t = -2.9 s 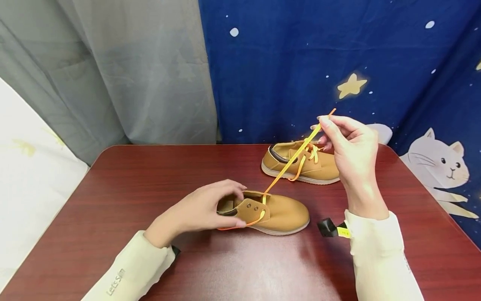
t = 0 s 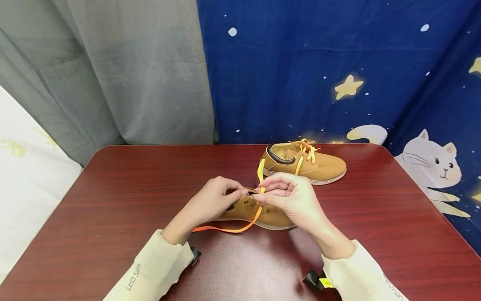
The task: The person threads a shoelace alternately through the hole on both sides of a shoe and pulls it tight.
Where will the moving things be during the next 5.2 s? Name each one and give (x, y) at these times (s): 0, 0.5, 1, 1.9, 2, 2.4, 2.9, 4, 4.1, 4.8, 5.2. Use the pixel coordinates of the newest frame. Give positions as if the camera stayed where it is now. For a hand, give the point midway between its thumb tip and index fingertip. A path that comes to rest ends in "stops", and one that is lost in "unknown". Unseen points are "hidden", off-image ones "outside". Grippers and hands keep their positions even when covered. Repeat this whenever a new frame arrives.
yellow-orange shoelace: (261, 196) (259, 196) (257, 196) (253, 199) (253, 199) (252, 199) (252, 200) (255, 202) (255, 202) (257, 209) (256, 208)
left hand: (243, 197) (242, 198) (241, 199) (241, 207) (241, 207) (239, 207) (240, 210) (237, 202) (236, 200) (212, 178) (199, 170)
right hand: (254, 194) (250, 201) (250, 206) (249, 213) (249, 213) (249, 213) (248, 210) (257, 211) stops

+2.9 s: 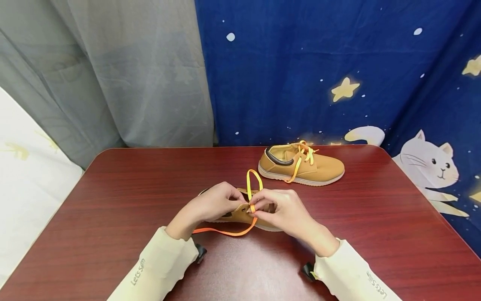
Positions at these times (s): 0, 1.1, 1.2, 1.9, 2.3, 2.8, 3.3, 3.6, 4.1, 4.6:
yellow-orange shoelace: (251, 201) (253, 203) (253, 203) (256, 209) (255, 209) (254, 208) stops
left hand: (239, 210) (236, 203) (235, 201) (212, 180) (199, 171) (185, 164) (178, 163) (187, 171) (205, 184) (205, 184)
right hand: (247, 211) (256, 212) (257, 212) (259, 213) (259, 213) (258, 212) (258, 212) (258, 211) (253, 220) (248, 232)

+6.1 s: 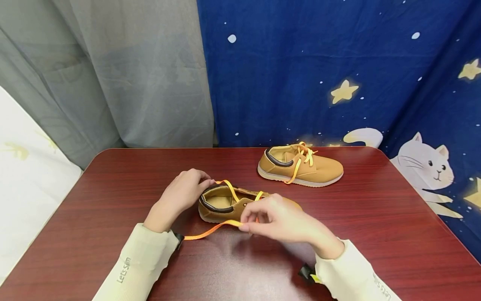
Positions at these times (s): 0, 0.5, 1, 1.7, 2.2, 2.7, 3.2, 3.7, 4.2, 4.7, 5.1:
yellow-orange shoelace: (250, 209) (252, 199) (256, 199) (256, 201) (255, 200) (256, 198) (258, 196) stops
left hand: (208, 184) (208, 183) (208, 183) (208, 183) (208, 183) (209, 183) (210, 182) (217, 181) (246, 193) (245, 188) (245, 186)
right hand: (239, 231) (254, 187) (261, 179) (264, 200) (249, 233) (251, 228) (249, 209) (252, 181) (253, 179) (253, 181) (252, 184)

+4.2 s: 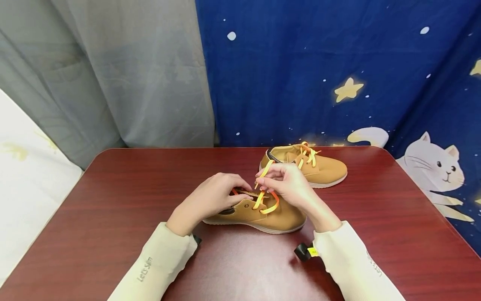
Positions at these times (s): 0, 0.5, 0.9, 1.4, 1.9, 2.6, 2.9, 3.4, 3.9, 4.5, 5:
yellow-orange shoelace: (260, 197) (261, 197) (261, 196) (262, 197) (261, 199) (261, 199) (262, 199) (260, 198) (260, 197) (257, 196) (250, 196)
left hand: (246, 195) (245, 189) (246, 187) (246, 192) (250, 200) (242, 200) (237, 199) (230, 195) (216, 192) (196, 189) (177, 180)
right hand: (253, 180) (253, 182) (253, 185) (253, 189) (250, 191) (259, 195) (261, 196) (273, 197) (268, 192) (262, 200) (263, 199)

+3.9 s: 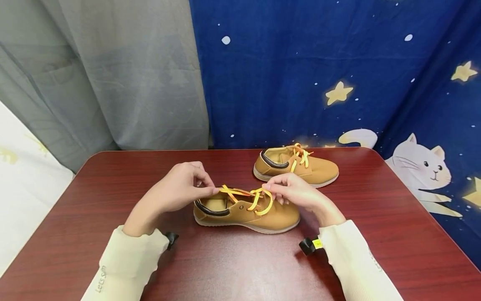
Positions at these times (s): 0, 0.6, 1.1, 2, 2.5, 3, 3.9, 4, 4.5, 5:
yellow-orange shoelace: (254, 197) (251, 196) (245, 195) (230, 189) (233, 196) (238, 198) (244, 199) stops
left hand: (211, 193) (191, 189) (171, 181) (126, 163) (173, 169) (209, 202) (220, 203) (220, 206) (218, 200) (215, 204)
right hand: (262, 192) (257, 201) stops

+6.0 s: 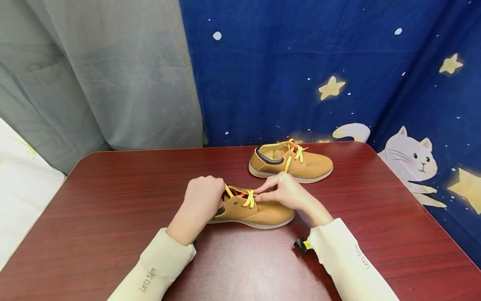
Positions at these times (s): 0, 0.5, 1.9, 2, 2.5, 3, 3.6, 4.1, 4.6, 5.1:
yellow-orange shoelace: (242, 196) (242, 196) (236, 194) (236, 194) (240, 196) (241, 195) (240, 195) (238, 194) (233, 192) (232, 193)
left hand: (212, 198) (211, 196) (222, 180) (221, 181) (217, 191) (223, 191) (228, 189) (231, 192) (232, 196) (232, 196)
right hand: (250, 197) (249, 198) (251, 197) (251, 197) (251, 197) (251, 197) (251, 197) (245, 197) (239, 206) (238, 205)

